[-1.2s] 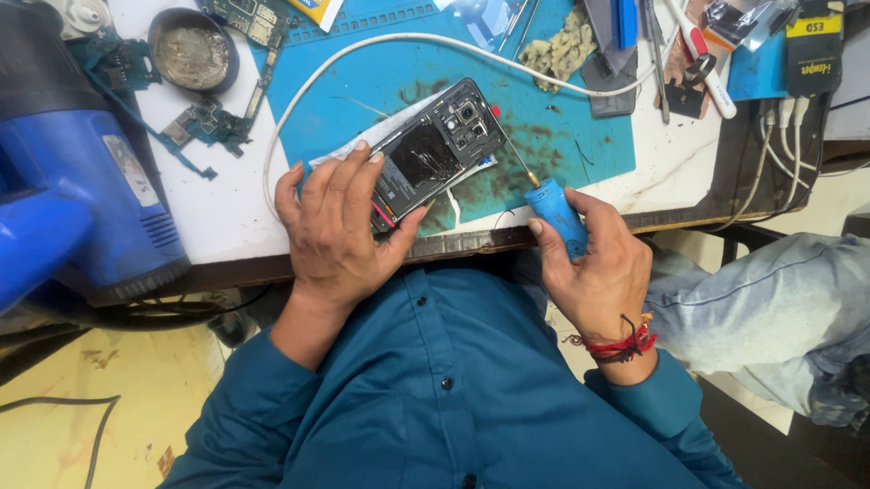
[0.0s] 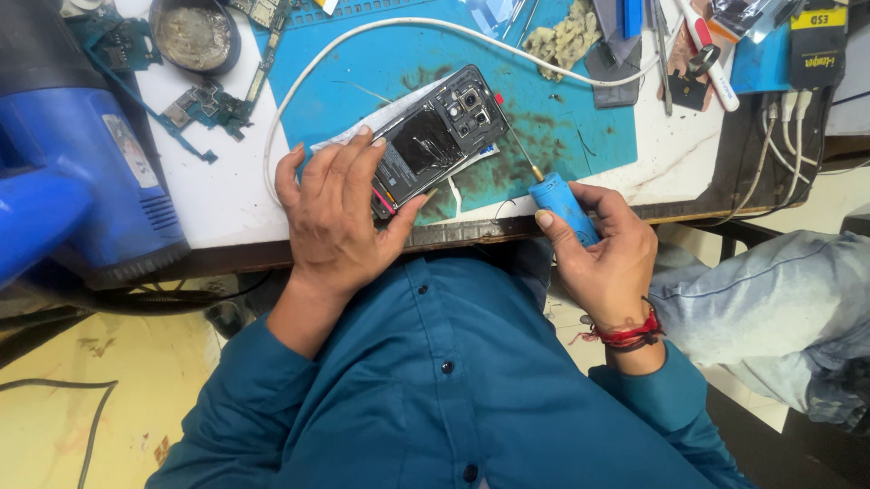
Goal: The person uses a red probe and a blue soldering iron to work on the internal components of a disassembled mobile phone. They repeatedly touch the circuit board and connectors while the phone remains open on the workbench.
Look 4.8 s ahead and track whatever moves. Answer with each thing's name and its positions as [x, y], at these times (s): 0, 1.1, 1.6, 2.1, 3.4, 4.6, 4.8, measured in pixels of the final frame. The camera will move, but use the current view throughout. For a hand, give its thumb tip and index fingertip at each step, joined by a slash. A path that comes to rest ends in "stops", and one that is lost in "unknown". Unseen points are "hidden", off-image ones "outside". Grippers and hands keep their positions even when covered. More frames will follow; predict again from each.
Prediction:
blue soldering-iron-style tool with metal tip: [561, 208] [549, 218] [551, 215] [552, 202] [588, 208] [552, 195] [555, 194]
left hand: [420, 198]/[376, 147] [415, 199]/[374, 137] [414, 203]/[371, 132] [422, 205]/[375, 132] [344, 285]/[345, 263] [435, 196]/[398, 131] [436, 196]/[397, 130]
right hand: [544, 214]/[572, 189] [545, 222]/[550, 200] [545, 219]/[549, 197] [540, 210]/[552, 182] [564, 224]/[594, 187] [526, 199]/[561, 177] [529, 198]/[567, 173]

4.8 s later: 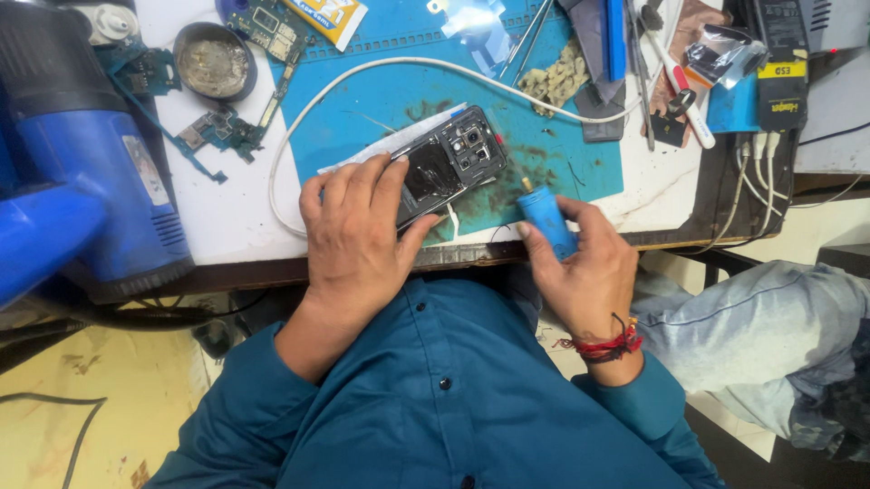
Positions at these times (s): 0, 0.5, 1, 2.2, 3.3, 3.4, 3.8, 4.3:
blue soldering-iron-style tool with metal tip: [546, 221] [543, 219] [543, 219] [551, 210] [565, 197] [569, 192] [567, 184] [562, 184]
right hand: [522, 225]/[557, 202] [520, 226]/[553, 201] [519, 225]/[554, 201] [529, 218]/[560, 193] [544, 208]/[574, 177] [546, 207]/[576, 174] [550, 200]/[575, 165] [547, 201]/[569, 166]

